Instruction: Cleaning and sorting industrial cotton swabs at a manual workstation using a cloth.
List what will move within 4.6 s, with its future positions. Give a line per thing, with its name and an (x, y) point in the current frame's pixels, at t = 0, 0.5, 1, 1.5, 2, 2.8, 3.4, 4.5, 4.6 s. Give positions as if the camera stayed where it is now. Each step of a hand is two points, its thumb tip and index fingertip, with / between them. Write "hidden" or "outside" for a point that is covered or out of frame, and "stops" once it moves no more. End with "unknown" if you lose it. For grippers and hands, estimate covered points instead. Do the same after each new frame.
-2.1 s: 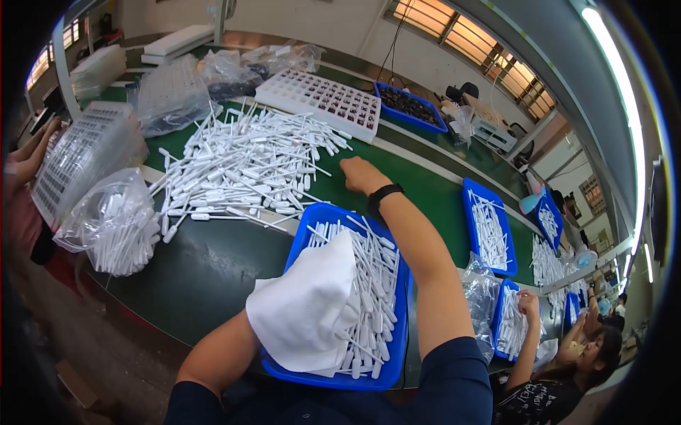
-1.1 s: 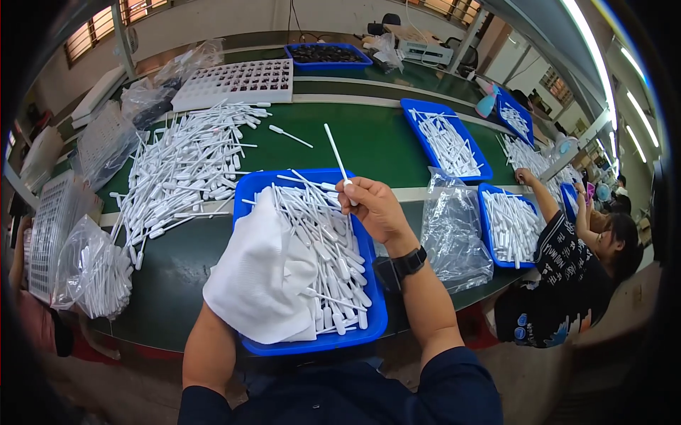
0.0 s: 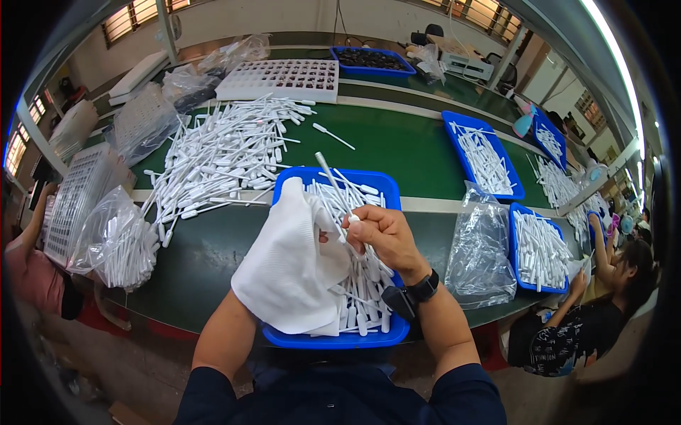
white cloth: (287, 260) (284, 251) (292, 267) (298, 276) (304, 278) (276, 274) (272, 265) (282, 269) (282, 269)
white swab stick: (337, 189) (316, 230) (335, 195) (364, 211) (368, 205) hidden hidden hidden hidden
white swab stick: (333, 136) (333, 136) (333, 136) (333, 136) (333, 136) (331, 172) (328, 215) (366, 184) (366, 184)
left hand: (337, 257)/(316, 209) (320, 236)/(327, 235) (327, 239)/(328, 212) (343, 234)/(343, 223) (345, 262)/(335, 236) (313, 218)/(297, 190) (296, 251)/(286, 221) (326, 270)/(305, 225) (322, 251)/(305, 223)
right hand: (353, 224)/(342, 225) (325, 250)/(313, 246) (343, 222)/(335, 220) (362, 204)/(348, 214) (361, 197)/(349, 205) (324, 133)/(325, 128) (328, 212)/(328, 200) (366, 221)/(355, 220) (369, 222)/(358, 220)

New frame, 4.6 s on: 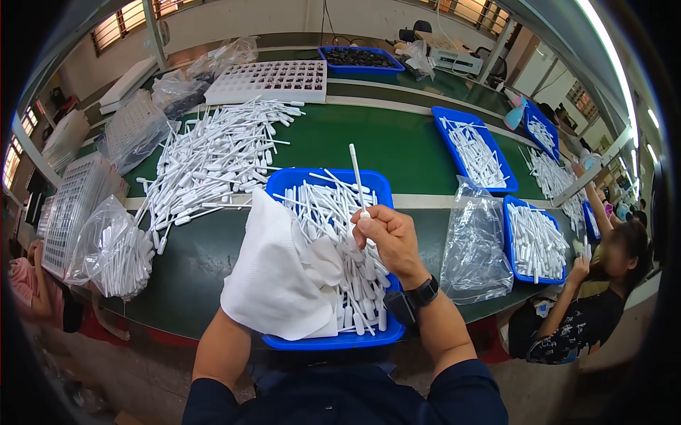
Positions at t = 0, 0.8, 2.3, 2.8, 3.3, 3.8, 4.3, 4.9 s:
white cloth: (277, 271) (281, 271) (283, 271) (290, 268) (274, 271) (280, 272) (276, 264) (297, 266)
white swab stick: (358, 183) (321, 258) hidden hidden hidden hidden hidden hidden
white swab stick: hidden hidden hidden (291, 144) (367, 175) (355, 182) (321, 233) (300, 201)
left hand: (316, 251)/(298, 223) (326, 275)/(320, 252) (307, 261)/(310, 227) (303, 237)/(300, 226) (313, 237)/(300, 215) (302, 230)/(290, 228) (292, 240)/(280, 229) (336, 264)/(335, 247)
right hand: (362, 221)/(351, 219) (321, 263)/(317, 259) (279, 147)/(287, 146) (311, 159)/(318, 151) (375, 205)/(368, 205) (371, 213)/(363, 212) (342, 240)/(330, 238) (332, 248)/(321, 243)

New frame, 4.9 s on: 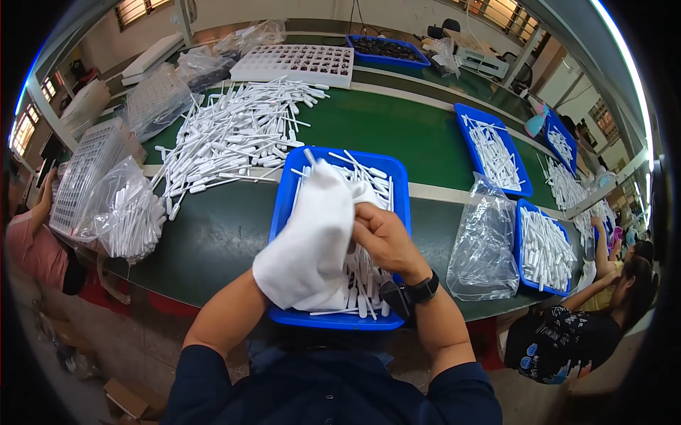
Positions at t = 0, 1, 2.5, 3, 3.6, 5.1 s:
white cloth: (312, 239) (316, 251) (289, 258) (288, 255) (280, 253) (278, 233)
white swab stick: (322, 175) (383, 194) hidden hidden hidden hidden
white swab stick: hidden hidden hidden (290, 111) (353, 98) hidden
left hand: (350, 241)/(352, 225) (352, 267)/(377, 216) (298, 235)/(312, 225) (303, 236)/(316, 220) (317, 256)/(311, 208) (321, 209)/(309, 172)
right hand: (349, 224)/(338, 220) (375, 197)/(359, 205) (314, 146)/(320, 139) (291, 114)/(291, 108) (359, 130)/(353, 132) (491, 159)/(497, 156)

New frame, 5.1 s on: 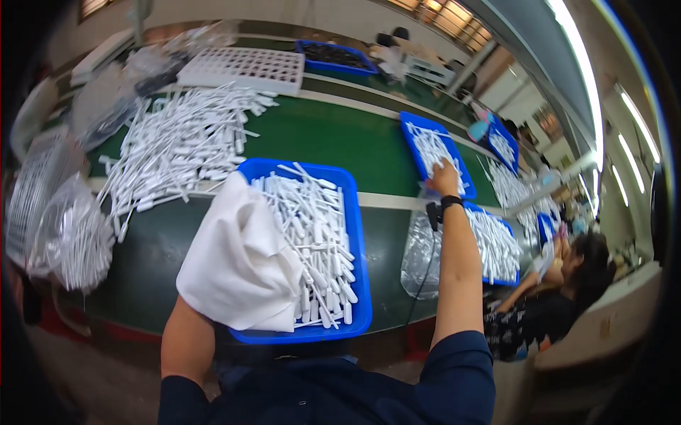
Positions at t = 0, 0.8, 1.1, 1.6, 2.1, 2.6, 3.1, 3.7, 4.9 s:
white cloth: (238, 257) (240, 265) (240, 263) (240, 263) (243, 261) (246, 264) (253, 257) (264, 255) (235, 261)
white swab stick: hidden hidden (269, 127) (342, 160) (358, 183) (283, 203) (311, 209) (328, 186) hidden
left hand: (279, 230)/(265, 192) (248, 253)/(239, 213) (245, 259)/(229, 217) (257, 260)/(240, 214) (280, 254)/(260, 203) (292, 243)/(289, 201) (284, 260)/(269, 212) (323, 273)/(308, 220) (277, 270)/(265, 213)
right hand: (432, 165)/(438, 162) (242, 129)/(236, 127) (270, 127)/(270, 121) (338, 140)/(327, 148) (357, 157)/(342, 168) (295, 198)/(286, 194) (315, 205)/(311, 197) (336, 209)/(326, 220) (277, 150)/(282, 150)

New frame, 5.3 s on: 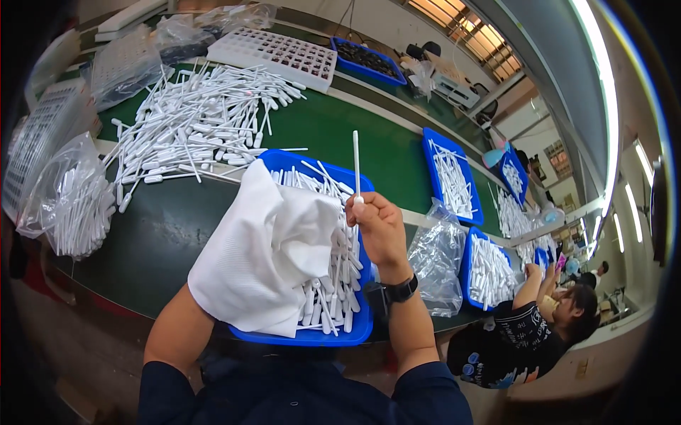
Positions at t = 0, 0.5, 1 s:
white swab stick: (356, 170) (341, 192) (327, 200)
left hand: (333, 287)/(322, 211) (319, 287)/(306, 213) (309, 277)/(302, 219)
right hand: (362, 204)/(353, 203) (350, 229)/(341, 226) (336, 238)/(329, 233)

